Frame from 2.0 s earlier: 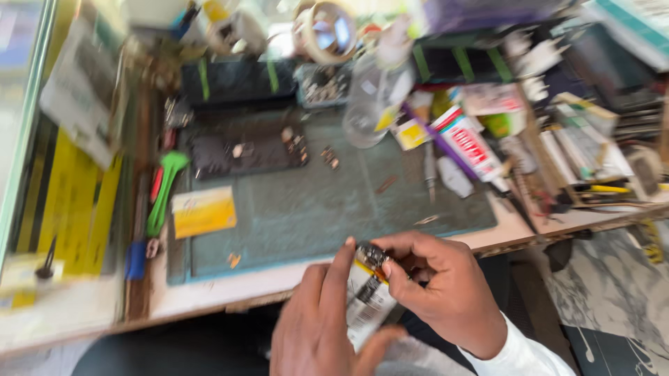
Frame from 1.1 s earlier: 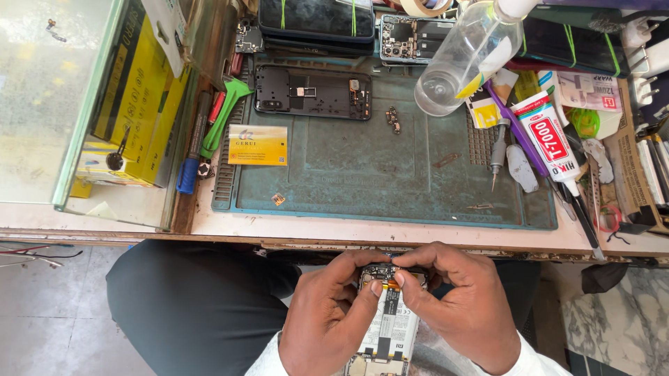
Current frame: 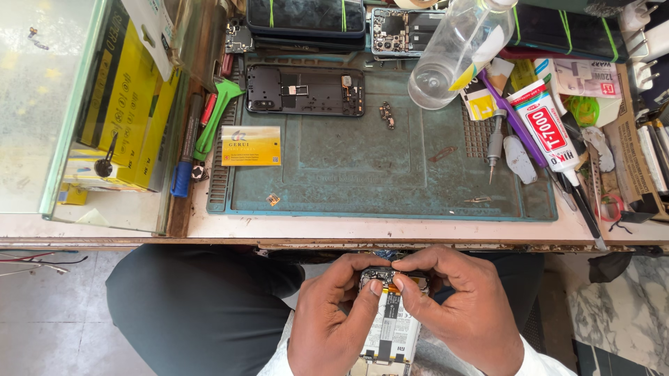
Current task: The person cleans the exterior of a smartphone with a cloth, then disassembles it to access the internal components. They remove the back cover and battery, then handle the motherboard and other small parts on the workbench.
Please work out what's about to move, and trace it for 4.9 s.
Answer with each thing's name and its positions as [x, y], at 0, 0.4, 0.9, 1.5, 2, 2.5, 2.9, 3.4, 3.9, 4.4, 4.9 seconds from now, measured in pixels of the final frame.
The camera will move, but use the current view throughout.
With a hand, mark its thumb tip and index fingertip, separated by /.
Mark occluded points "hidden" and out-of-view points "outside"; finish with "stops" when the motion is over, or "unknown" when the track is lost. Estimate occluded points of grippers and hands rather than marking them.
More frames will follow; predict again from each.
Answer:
left hand: [376, 284]/[384, 266] [376, 283]/[383, 269] [378, 280]/[385, 268] [379, 283]/[386, 265] [378, 279]/[385, 266] [379, 282]/[385, 268] [374, 282]/[387, 260] [379, 284]/[384, 268] [386, 291]/[386, 277] [368, 275]/[383, 274] [367, 273]/[382, 267]
right hand: [401, 286]/[399, 269] [400, 286]/[399, 267] [400, 287]/[399, 267] [402, 285]/[401, 266] [401, 285]/[400, 266] [400, 286]/[401, 268] [402, 281]/[401, 266] [403, 284]/[399, 263] [398, 289]/[402, 279] [399, 277]/[401, 270] [399, 278]/[398, 255]

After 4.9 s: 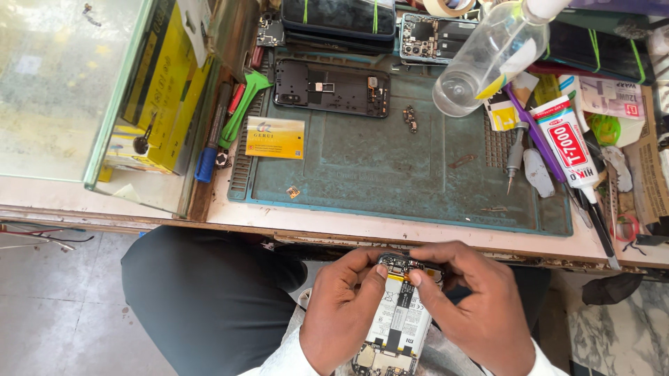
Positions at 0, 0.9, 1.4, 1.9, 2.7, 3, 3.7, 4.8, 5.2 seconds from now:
opened smartphone with exposed white battery: [398, 319] [402, 320] [402, 322] [405, 330] [412, 327] [416, 331] [412, 324] [406, 321] [413, 324]
left hand: [384, 269]/[398, 264] [401, 274]/[406, 261] [401, 272]/[406, 268] [412, 278]/[410, 281] [414, 275]/[417, 273] [418, 283]/[417, 288] [408, 273]/[416, 273] [407, 277]/[411, 264] [417, 280]/[416, 266]
right hand: [414, 276]/[415, 253] [434, 279]/[429, 260] [430, 282]/[422, 261] [425, 271]/[421, 263] [428, 274]/[420, 259] [429, 281]/[433, 277] [430, 280]/[416, 265] [437, 285]/[434, 260] [444, 279]/[443, 264]

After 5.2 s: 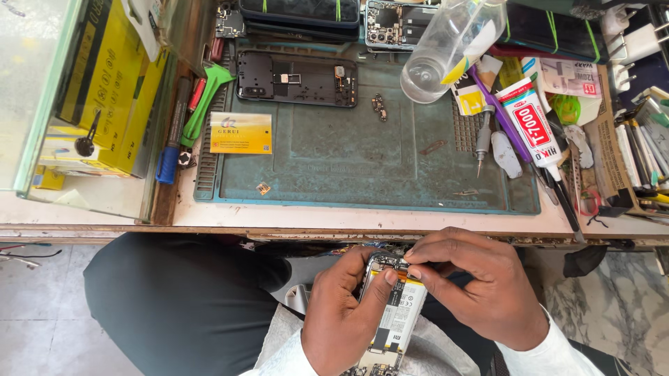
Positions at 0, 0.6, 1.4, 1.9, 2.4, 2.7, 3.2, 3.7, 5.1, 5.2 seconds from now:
left hand: [391, 273]/[391, 259] [377, 268]/[391, 255] [371, 265]/[386, 257] stops
right hand: [419, 270]/[416, 255] [398, 276]/[405, 261] [411, 272]/[407, 250] [418, 274]/[403, 255] [415, 279]/[408, 260] [411, 286]/[406, 263] [414, 288]/[410, 262] [416, 281]/[414, 259] [414, 284]/[410, 260] [415, 285]/[409, 260]

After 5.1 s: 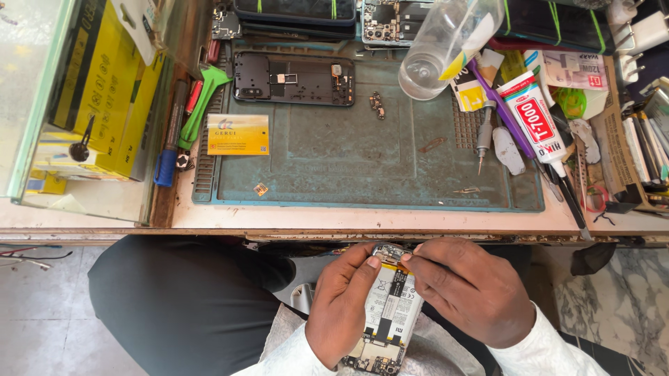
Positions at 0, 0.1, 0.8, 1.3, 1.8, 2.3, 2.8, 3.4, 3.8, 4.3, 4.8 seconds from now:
opened smartphone with exposed white battery: [390, 309] [390, 310] [391, 312] [390, 312] [391, 313] [388, 313] [386, 315] [387, 313] [391, 317] [392, 317] [396, 322]
left hand: [375, 260]/[394, 255] [374, 261]/[394, 254] [377, 261]/[396, 257] [377, 260]/[396, 256] [379, 263]/[398, 257] [378, 255]/[391, 268] [380, 250]/[385, 266] [375, 251]/[389, 267] [396, 276]/[398, 267] [395, 270]/[397, 271] [399, 271]/[401, 270]
right hand: [416, 282]/[411, 258] [417, 284]/[410, 258] [415, 281]/[411, 257] [410, 277]/[410, 258] [416, 284]/[405, 259] [417, 286]/[404, 255] [415, 288]/[406, 259] [418, 278]/[405, 255] [418, 269]/[423, 252] [416, 273]/[415, 257] [404, 263]/[406, 249]

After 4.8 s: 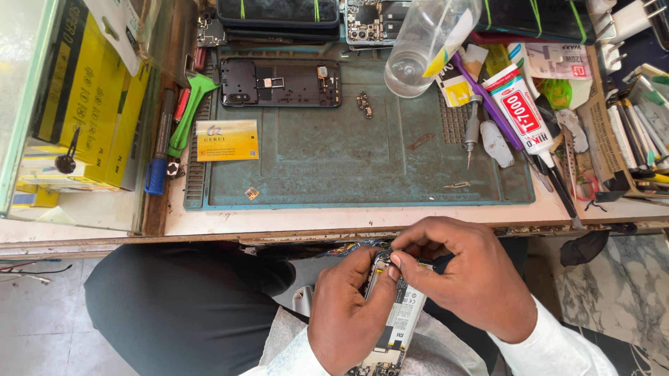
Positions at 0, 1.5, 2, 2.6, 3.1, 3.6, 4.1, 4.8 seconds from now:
left hand: [392, 268]/[394, 267] [396, 275]/[397, 280] [396, 280]/[404, 274] [396, 273]/[398, 280] [395, 272]/[399, 277] [390, 269]/[396, 274] [390, 268]/[398, 265] [390, 269]/[407, 273]
right hand: [397, 260]/[398, 246] [404, 270]/[406, 261] [405, 268]/[409, 265] [404, 269]/[410, 266] [401, 265]/[407, 266] [413, 272]/[400, 256] [412, 270]/[399, 256] [423, 270]/[406, 248]

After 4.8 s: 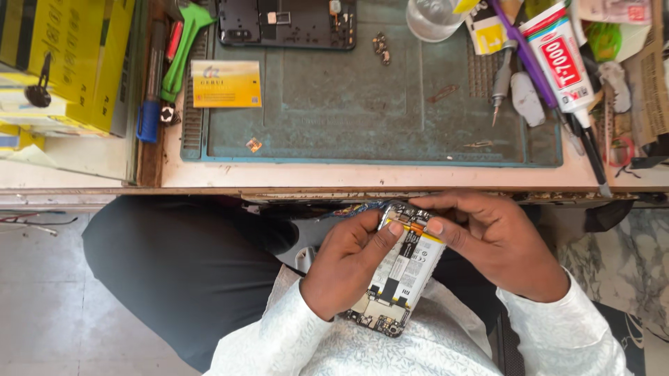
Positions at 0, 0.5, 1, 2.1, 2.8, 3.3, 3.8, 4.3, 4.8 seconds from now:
opened smartphone with exposed white battery: [397, 268] [399, 273] [400, 278] [385, 256] [392, 254] [400, 261] [386, 295] [379, 304] [336, 281]
left hand: [398, 225]/[415, 231] [400, 233]/[399, 244] [388, 278]/[383, 272] [370, 247]/[384, 242] [366, 283]/[377, 261] [372, 291]/[386, 265] [402, 261]/[401, 252] [370, 265]/[369, 274] [324, 245]/[322, 219]
right hand: [433, 228]/[415, 206] [425, 244]/[415, 215] [406, 292]/[411, 266] [411, 219]/[405, 203] [421, 219]/[414, 205] [434, 224]/[425, 209] [419, 253]/[410, 229] [390, 273]/[371, 248] [477, 279]/[479, 238]

